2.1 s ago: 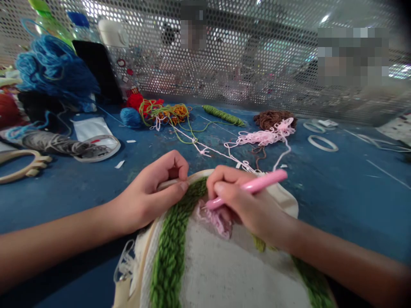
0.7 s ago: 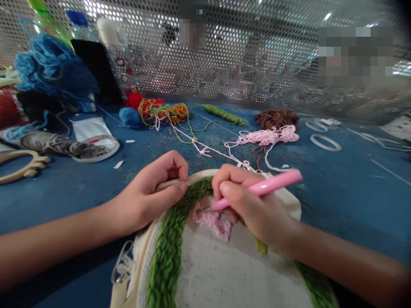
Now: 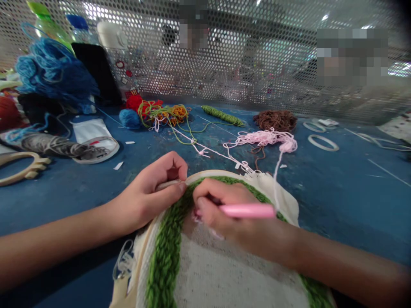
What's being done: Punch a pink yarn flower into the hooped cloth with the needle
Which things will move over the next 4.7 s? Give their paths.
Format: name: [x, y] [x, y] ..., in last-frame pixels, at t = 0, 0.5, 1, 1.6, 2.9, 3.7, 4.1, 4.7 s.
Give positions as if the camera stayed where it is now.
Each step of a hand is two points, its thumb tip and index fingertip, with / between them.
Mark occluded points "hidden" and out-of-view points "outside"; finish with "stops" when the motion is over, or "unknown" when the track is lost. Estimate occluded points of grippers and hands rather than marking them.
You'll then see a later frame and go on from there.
pink punch needle: [243, 211] [246, 199] [260, 181] [257, 178] [256, 179] [249, 186] [251, 180] [254, 183]
embroidery hoop with cloth: [226, 261] [228, 262] [229, 263] [230, 265] [226, 252] [227, 254] [227, 257] [228, 257]
right hand: [202, 201]/[206, 211] [204, 194]/[209, 205] [227, 179]/[229, 195] [227, 178]/[229, 195] [232, 174]/[238, 188] [217, 188]/[220, 203] [223, 177]/[227, 196] [223, 183]/[225, 197]

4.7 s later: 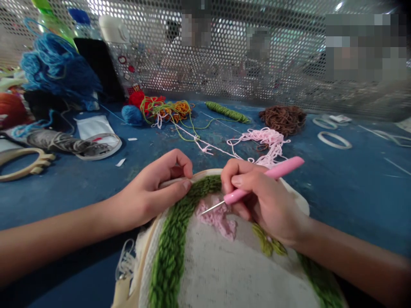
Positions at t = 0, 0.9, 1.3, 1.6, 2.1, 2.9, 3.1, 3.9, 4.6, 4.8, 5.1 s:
pink punch needle: [261, 181] [254, 239] [264, 188] [256, 209] [253, 222] [268, 177] [258, 191] [267, 185] [272, 179] [262, 200] [257, 202]
right hand: [226, 181]/[228, 196] [202, 222]/[200, 230] [227, 190]/[228, 205] [214, 209]/[214, 222] [212, 217]/[213, 230] [235, 175]/[236, 192] [219, 190]/[220, 205] [228, 186]/[232, 206] [237, 173]/[242, 197] [216, 199]/[224, 217] [213, 205]/[219, 221]

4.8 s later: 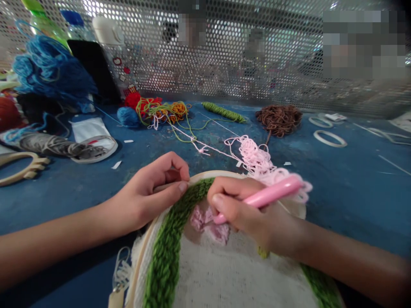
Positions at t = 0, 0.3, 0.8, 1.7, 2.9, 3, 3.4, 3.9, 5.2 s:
pink punch needle: [256, 201] [251, 203] [259, 195] [265, 183] [270, 187] [269, 189] [260, 258] [272, 183] [269, 190]
embroidery hoop with cloth: [227, 261] [228, 265] [230, 266] [230, 264] [229, 262] [229, 262] [228, 267] [232, 269] [232, 272]
right hand: [211, 201]/[219, 219] [208, 207]/[214, 223] [216, 195]/[224, 214] [230, 175]/[236, 200] [230, 183]/[237, 206] [230, 183]/[237, 206] [203, 231]/[208, 245] [239, 173]/[242, 198] [232, 179]/[238, 205]

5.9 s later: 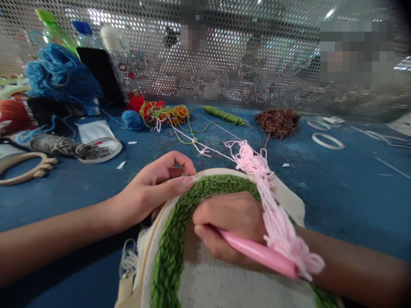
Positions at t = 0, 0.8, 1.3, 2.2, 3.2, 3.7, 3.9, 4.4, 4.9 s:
pink punch needle: [253, 251] [259, 187] [265, 182] [262, 188] [265, 228] [256, 180] [248, 186] [240, 193] [227, 179]
tangled pink yarn: [266, 192] [266, 192] [266, 192] [266, 192] [266, 192] [266, 192] [297, 164] [301, 132] [229, 106]
embroidery hoop with cloth: [232, 264] [233, 258] [235, 258] [236, 259] [241, 266] [237, 265] [238, 254] stops
left hand: [198, 179]/[193, 177] [199, 185]/[200, 180] [200, 186]/[202, 181] [199, 188]/[203, 182] [196, 203]/[202, 195] [217, 175]/[217, 184] [285, 166]/[256, 167] [304, 96]/[302, 90] [232, 58]/[233, 42]
right hand: [202, 227]/[209, 238] [221, 181]/[229, 204] [229, 175]/[235, 202] [222, 184]/[230, 208] [207, 216]/[214, 227] [230, 172]/[240, 197] [224, 184]/[231, 198] [215, 193]/[227, 210] [216, 190]/[219, 205]

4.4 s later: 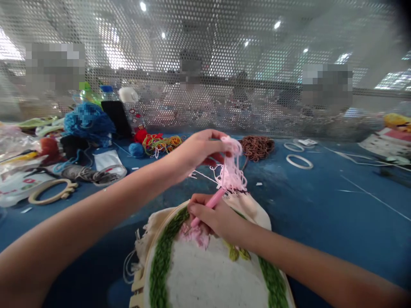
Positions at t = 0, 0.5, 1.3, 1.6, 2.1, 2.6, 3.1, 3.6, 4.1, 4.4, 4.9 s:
pink punch needle: [207, 208] [200, 198] [188, 204] [190, 203] [193, 202] [198, 204] [187, 205] [190, 201] stops
tangled pink yarn: [231, 169] [197, 152] [187, 162] [190, 168] [189, 163] [176, 158] [185, 159] [174, 164] [178, 159] [181, 160] [177, 162]
left hand: [231, 149]/[231, 146] [196, 126]/[196, 118] [182, 132]/[183, 130] [192, 172]/[203, 166] [174, 173]/[176, 176] [136, 121]/[138, 118] [175, 171]/[173, 175] [157, 144]/[155, 149] [176, 177]/[171, 179] [174, 168]/[168, 171] [149, 144]/[150, 147]
right hand: [187, 207]/[195, 219] [184, 205]/[191, 216] [190, 170]/[187, 179] [193, 170]/[192, 182] [201, 167]/[200, 179] [202, 164]/[203, 173] [179, 174]/[181, 187] [263, 130]/[261, 139] [178, 186]/[178, 182] [228, 138]/[221, 157] [241, 143]/[243, 144]

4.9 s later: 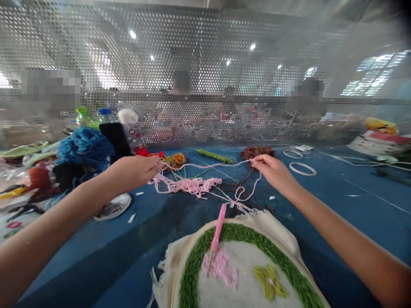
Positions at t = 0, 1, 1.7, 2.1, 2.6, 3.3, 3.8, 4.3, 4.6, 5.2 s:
tangled pink yarn: [190, 185] [194, 194] [207, 188] [208, 196] [209, 197] [212, 196] [214, 202] [210, 205] [217, 201] [220, 203]
left hand: [160, 168]/[159, 171] [184, 185]/[177, 187] [196, 214]/[203, 205] [214, 212]/[203, 205] [208, 204]/[208, 204] [215, 211]/[210, 214] [213, 213]/[210, 219] [198, 200]/[194, 206] [213, 207]/[207, 212] [220, 215]/[205, 233]
right hand: [254, 160]/[256, 160] [279, 170]/[293, 213] [207, 220]/[200, 202] [210, 211]/[209, 220] [212, 210]/[211, 213] [213, 215]/[212, 226] [212, 218]/[212, 215] [219, 205]/[226, 204] [219, 200]/[225, 201] [228, 198]/[231, 195]

